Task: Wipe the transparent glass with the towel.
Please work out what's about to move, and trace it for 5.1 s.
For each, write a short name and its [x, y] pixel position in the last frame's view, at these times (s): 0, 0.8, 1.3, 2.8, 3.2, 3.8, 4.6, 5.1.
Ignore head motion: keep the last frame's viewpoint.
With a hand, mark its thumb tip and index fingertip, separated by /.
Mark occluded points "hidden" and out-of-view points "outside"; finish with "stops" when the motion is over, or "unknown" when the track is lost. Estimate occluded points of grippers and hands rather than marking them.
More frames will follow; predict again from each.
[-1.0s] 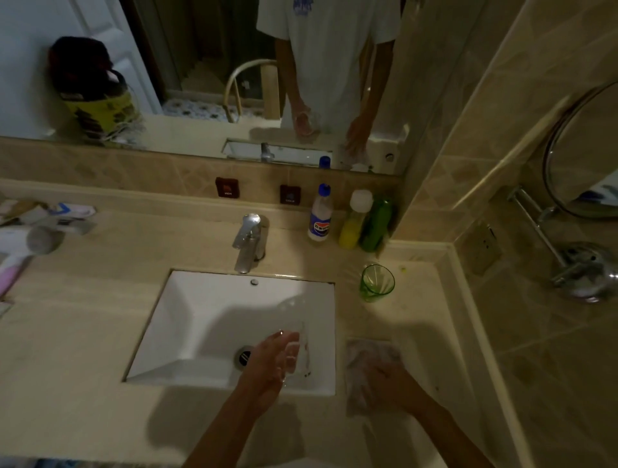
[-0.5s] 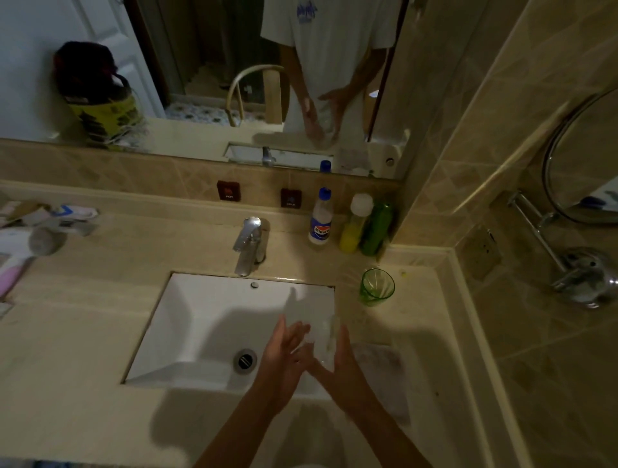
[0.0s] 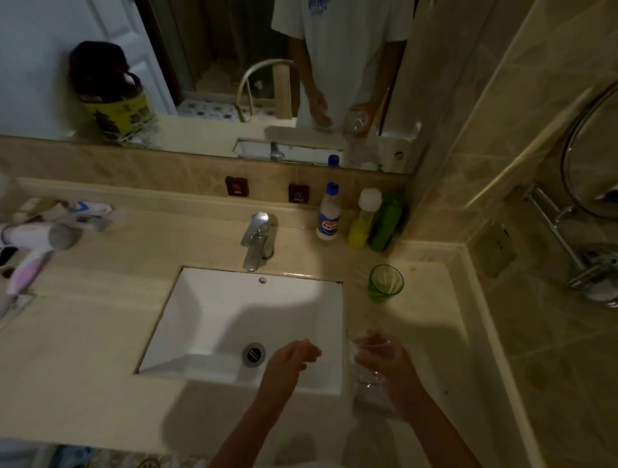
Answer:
clear drinking glass: [370, 361] [433, 322] [430, 282] [434, 302] [439, 295] [450, 280] [236, 333] [78, 317]
green drinking glass: [384, 283] [384, 283] [384, 283] [384, 283] [385, 281] [364, 284] [147, 367] [2, 334]
left hand: [306, 342]/[321, 355] [278, 400]/[274, 405] [277, 398]/[273, 407] [384, 317]/[356, 283] [403, 300]/[375, 267] [383, 301]/[356, 272] [179, 385]/[131, 350] [24, 353]/outside
right hand: [355, 364]/[363, 338] [412, 338]/[439, 318] [417, 298]/[440, 283] [424, 317]/[449, 298] unknown

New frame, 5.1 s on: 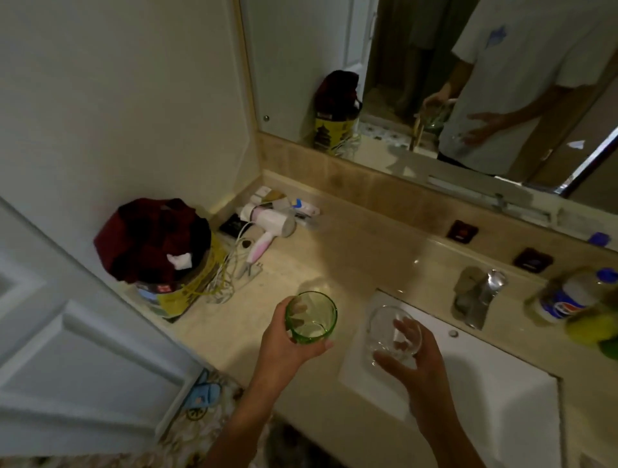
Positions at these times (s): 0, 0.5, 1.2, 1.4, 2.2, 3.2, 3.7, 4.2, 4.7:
clear drinking glass: [393, 337] [379, 267] [362, 251] [362, 248] [362, 247] [366, 244] [368, 245] [368, 247] [369, 254]
green drinking glass: [310, 318] [311, 248] [325, 237] [325, 241] [329, 236] [334, 237] [334, 237] [334, 239] [334, 245]
left hand: [331, 346]/[300, 302] [320, 267]/[306, 239] [325, 254]/[325, 224] [325, 255]/[322, 228] [320, 241]/[343, 228] [337, 250]/[332, 222] [336, 247]/[335, 226] [329, 249]/[346, 230] [334, 259]/[329, 233]
right hand: [374, 361]/[398, 320] [360, 281]/[387, 257] [349, 261]/[374, 244] [349, 259]/[372, 239] [364, 262]/[352, 236] [352, 248]/[376, 237] [353, 253]/[368, 235] [357, 259]/[363, 233] [356, 262]/[379, 244]

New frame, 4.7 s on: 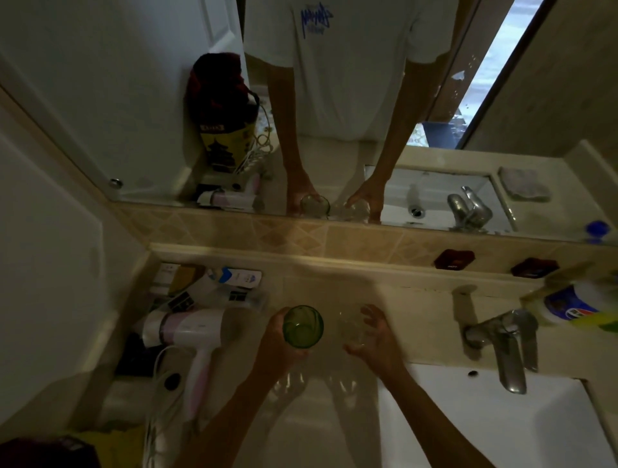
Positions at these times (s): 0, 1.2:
clear drinking glass: [355, 329] [419, 329]
green drinking glass: [302, 327] [333, 325]
left hand: [312, 357]/[288, 312] [345, 358]/[321, 318]
right hand: [344, 350]/[361, 308] [405, 354]/[429, 314]

